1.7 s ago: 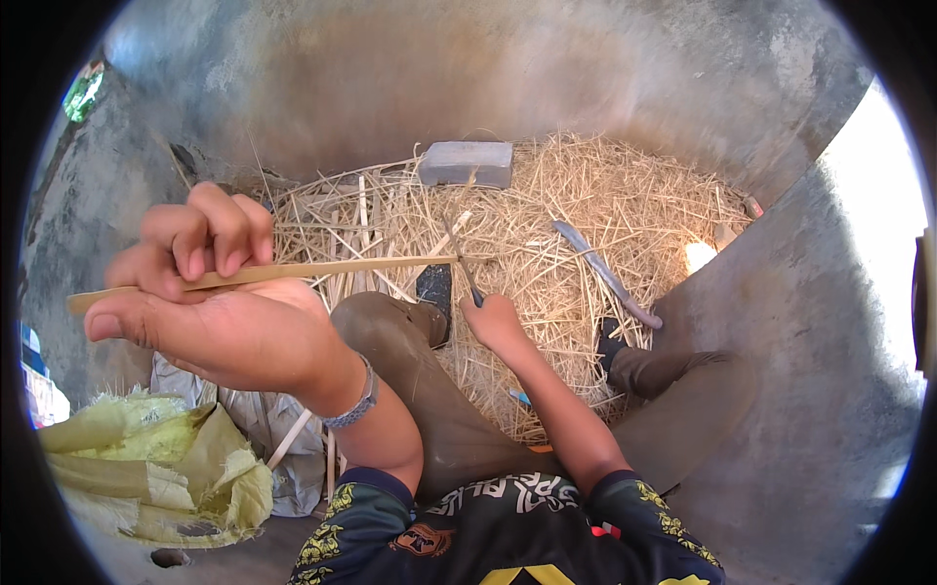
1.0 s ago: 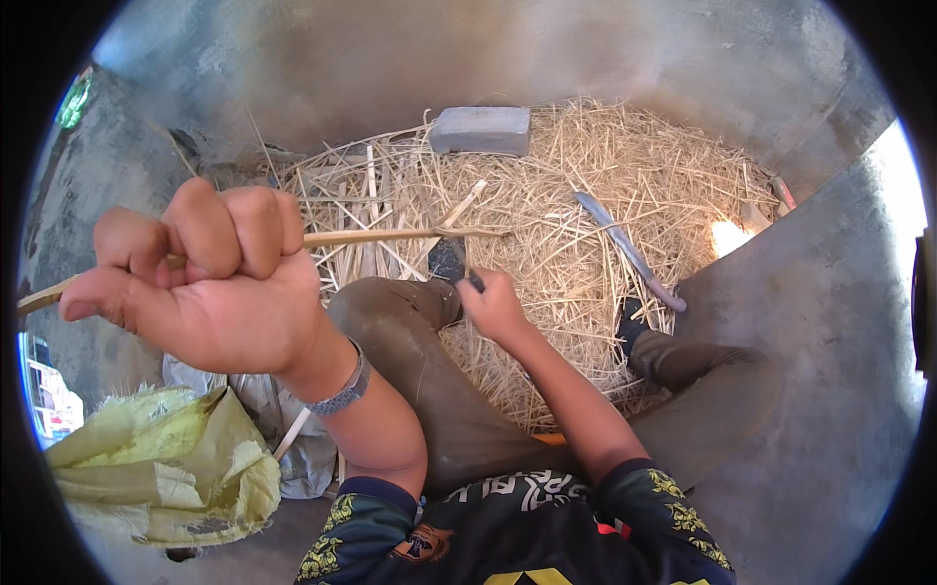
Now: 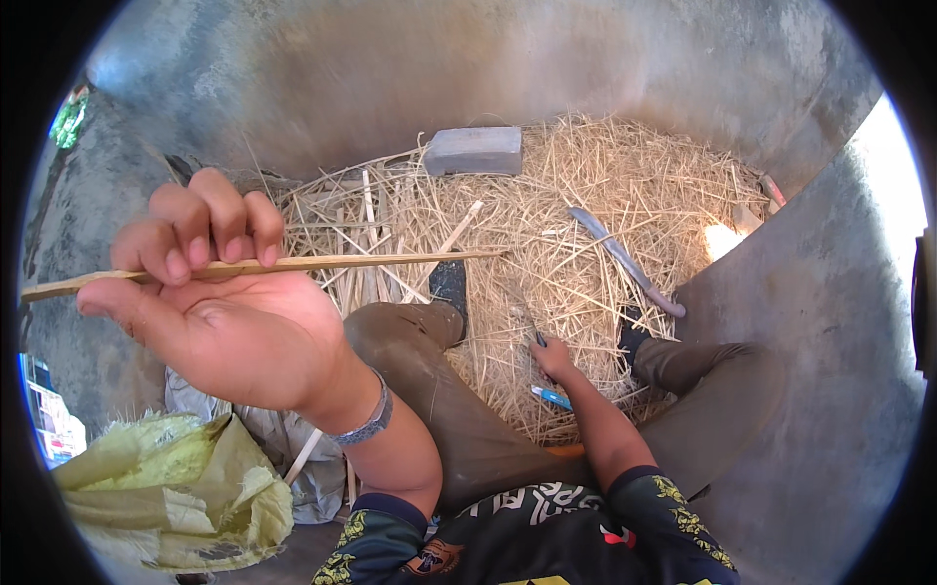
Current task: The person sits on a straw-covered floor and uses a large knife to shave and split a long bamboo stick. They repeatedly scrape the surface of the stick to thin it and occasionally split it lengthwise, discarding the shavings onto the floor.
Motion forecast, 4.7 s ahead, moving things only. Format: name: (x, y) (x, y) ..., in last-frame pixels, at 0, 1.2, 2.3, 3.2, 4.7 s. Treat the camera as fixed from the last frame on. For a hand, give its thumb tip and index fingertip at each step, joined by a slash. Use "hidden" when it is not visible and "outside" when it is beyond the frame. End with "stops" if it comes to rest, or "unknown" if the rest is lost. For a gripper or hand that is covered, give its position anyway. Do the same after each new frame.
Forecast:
long thin bamboo stick: (296, 263) (287, 271) (273, 264) (291, 531) (287, 518)
large black knife: (526, 314) (521, 310) (522, 308) (362, 302) (667, 229)
left hand: (80, 304)/(181, 278) (69, 312)/(155, 293) (79, 298)/(115, 252) outside/(139, 573) (163, 558)/(154, 546)
right hand: (532, 343)/(538, 356) (527, 350)/(535, 355) (528, 349)/(535, 353) (472, 439)/(496, 444) (577, 470)/(574, 469)

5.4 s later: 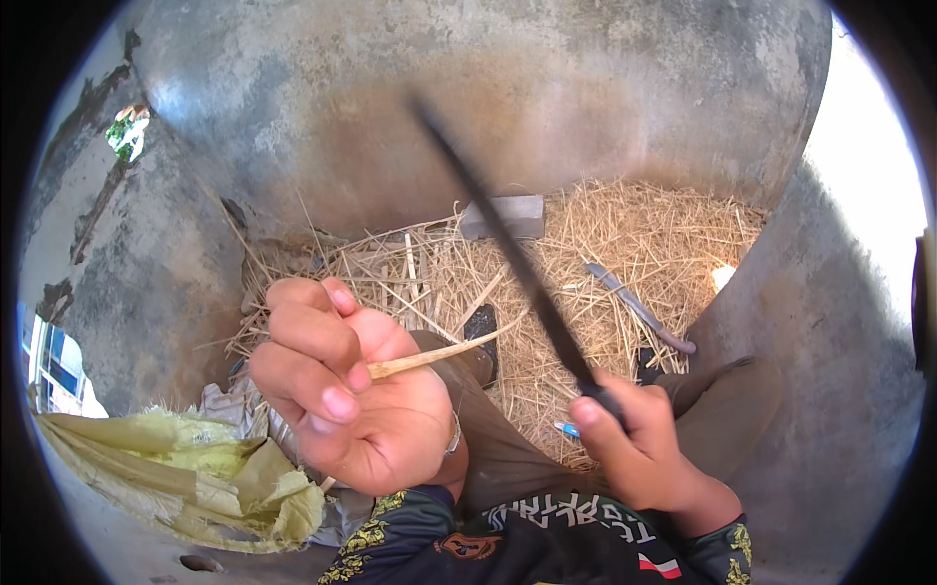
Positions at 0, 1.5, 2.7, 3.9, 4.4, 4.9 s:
long thin bamboo stick: (422, 358) (471, 353) (465, 334) (415, 325) (418, 335) (455, 360)
large black knife: (524, 271) (653, 229) (512, 318) (499, 317) (442, 300) (457, 318)
left hand: (328, 412)/(333, 398) (388, 411)/(318, 435) (373, 372)/(343, 399) (393, 517)/(284, 397) (408, 544)/(297, 422) (411, 571)/(303, 475)
right hand: (572, 409)/(590, 430) (638, 411)/(643, 427) (568, 383)/(582, 405) (569, 361)/(586, 418) (522, 357)/(541, 392) (536, 391)/(564, 402)

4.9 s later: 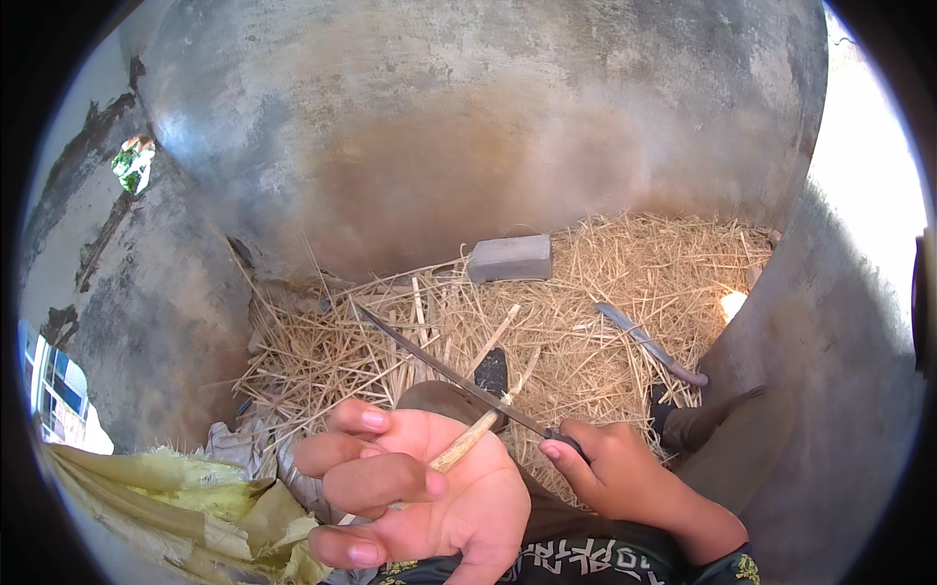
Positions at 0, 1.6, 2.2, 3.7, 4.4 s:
long thin bamboo stick: (461, 445) (404, 421) (438, 393) (410, 388) (391, 389)
large black knife: (461, 382) (360, 392) (476, 370) (486, 350) (493, 363)
left hand: outside/(320, 564) outside/(280, 510) (349, 543)/(302, 474) (287, 582)/(250, 478) (232, 541)/(203, 401)
right hand: (544, 452)/(572, 457) (471, 460)/(499, 448) (522, 421)/(539, 426) (510, 398)/(523, 410) (511, 406)/(525, 427)

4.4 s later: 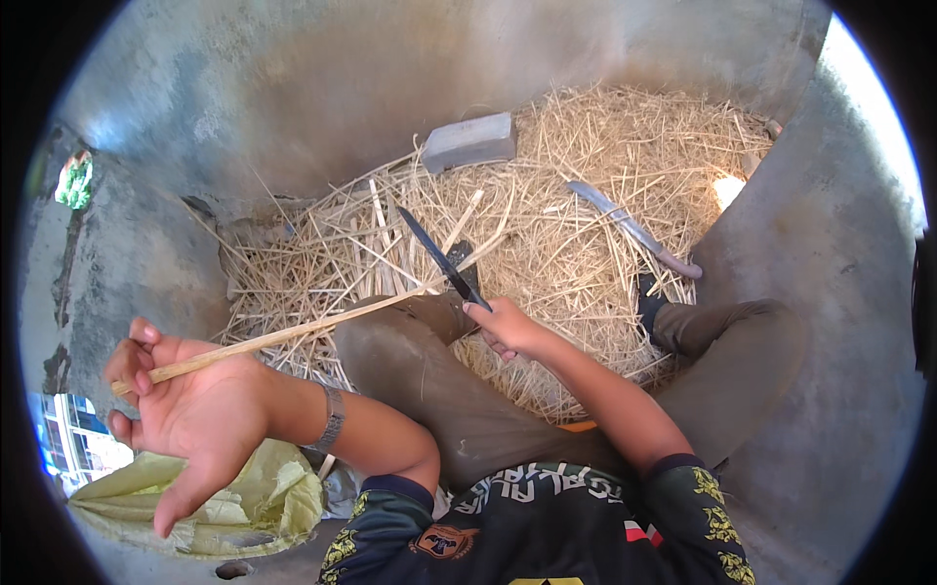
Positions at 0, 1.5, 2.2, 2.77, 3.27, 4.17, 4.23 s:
long thin bamboo stick: (286, 335) (338, 318) (352, 318) (342, 311) (346, 291) (292, 313) (287, 316)
large black knife: (444, 263) (375, 262) (476, 244) (463, 239) (464, 233) (397, 255) (408, 267)
left hand: (173, 534)/(113, 412) (134, 501)/(162, 426) (153, 511)/(182, 435) (138, 489)/(170, 423) (131, 457)/(158, 388) stops
right hand: (470, 310)/(489, 333) (446, 314)/(453, 309) (506, 298)/(516, 307) (494, 291)/(502, 300) (505, 286)/(514, 290) (468, 289)/(476, 293) (470, 292)/(479, 295)

